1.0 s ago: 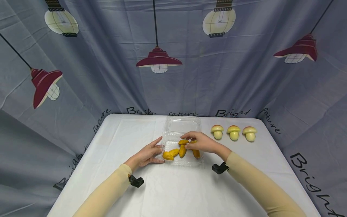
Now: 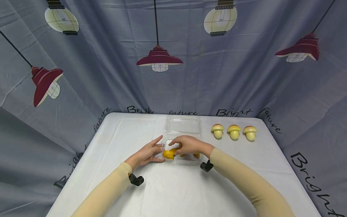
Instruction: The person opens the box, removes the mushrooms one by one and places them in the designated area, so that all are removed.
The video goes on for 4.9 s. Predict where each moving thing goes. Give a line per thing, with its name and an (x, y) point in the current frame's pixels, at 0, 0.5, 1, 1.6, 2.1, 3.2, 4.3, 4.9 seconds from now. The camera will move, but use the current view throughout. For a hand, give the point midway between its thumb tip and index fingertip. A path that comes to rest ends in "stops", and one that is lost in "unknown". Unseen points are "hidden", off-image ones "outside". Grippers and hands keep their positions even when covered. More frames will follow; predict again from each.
orange-yellow toy mushroom: (170, 154) (170, 154) (170, 153) (169, 153) (169, 153) (169, 153) (171, 142) (175, 133)
right hand: (175, 151) (172, 153) (171, 155) (171, 155) (171, 156) (171, 154) (172, 142) (177, 132)

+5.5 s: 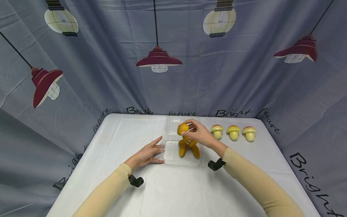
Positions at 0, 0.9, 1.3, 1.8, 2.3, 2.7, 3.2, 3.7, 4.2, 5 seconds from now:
orange-yellow toy mushroom: (184, 131) (202, 131) (209, 134) (214, 137) (217, 141) (218, 144) (220, 149) stops
right hand: (186, 129) (205, 128) (212, 130) (218, 133) (220, 137) (222, 141) (224, 145) stops

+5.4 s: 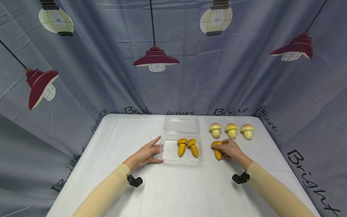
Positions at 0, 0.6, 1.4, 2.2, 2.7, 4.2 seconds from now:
right hand: (221, 146) (222, 146) (227, 144) (228, 139) (225, 136) (193, 140)

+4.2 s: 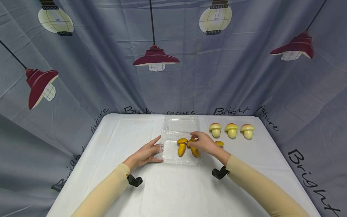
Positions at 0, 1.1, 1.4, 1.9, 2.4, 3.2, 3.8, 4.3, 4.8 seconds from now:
orange-yellow toy mushroom: (182, 146) (178, 148) (176, 149) (177, 149) (176, 149) (174, 150) (175, 143) (179, 137) (185, 133)
right hand: (192, 139) (182, 146) (180, 145) (181, 146) (181, 147) (176, 148) (178, 142) (183, 136) (189, 131)

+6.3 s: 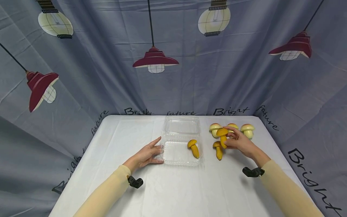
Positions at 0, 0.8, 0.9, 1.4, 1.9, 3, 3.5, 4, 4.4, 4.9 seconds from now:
orange-yellow toy mushroom: (223, 137) (235, 142) (235, 143) (235, 144) (236, 145) (237, 149) stops
right hand: (228, 135) (240, 140) (240, 140) (240, 141) (241, 144) (242, 147) stops

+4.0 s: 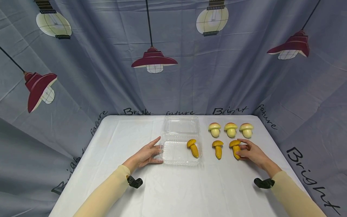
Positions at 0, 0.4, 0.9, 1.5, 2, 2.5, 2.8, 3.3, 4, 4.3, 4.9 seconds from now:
right hand: (241, 147) (240, 147) (240, 147) (240, 147) (240, 147) (241, 147) (241, 147) (243, 147) (250, 144) (249, 142) (241, 140)

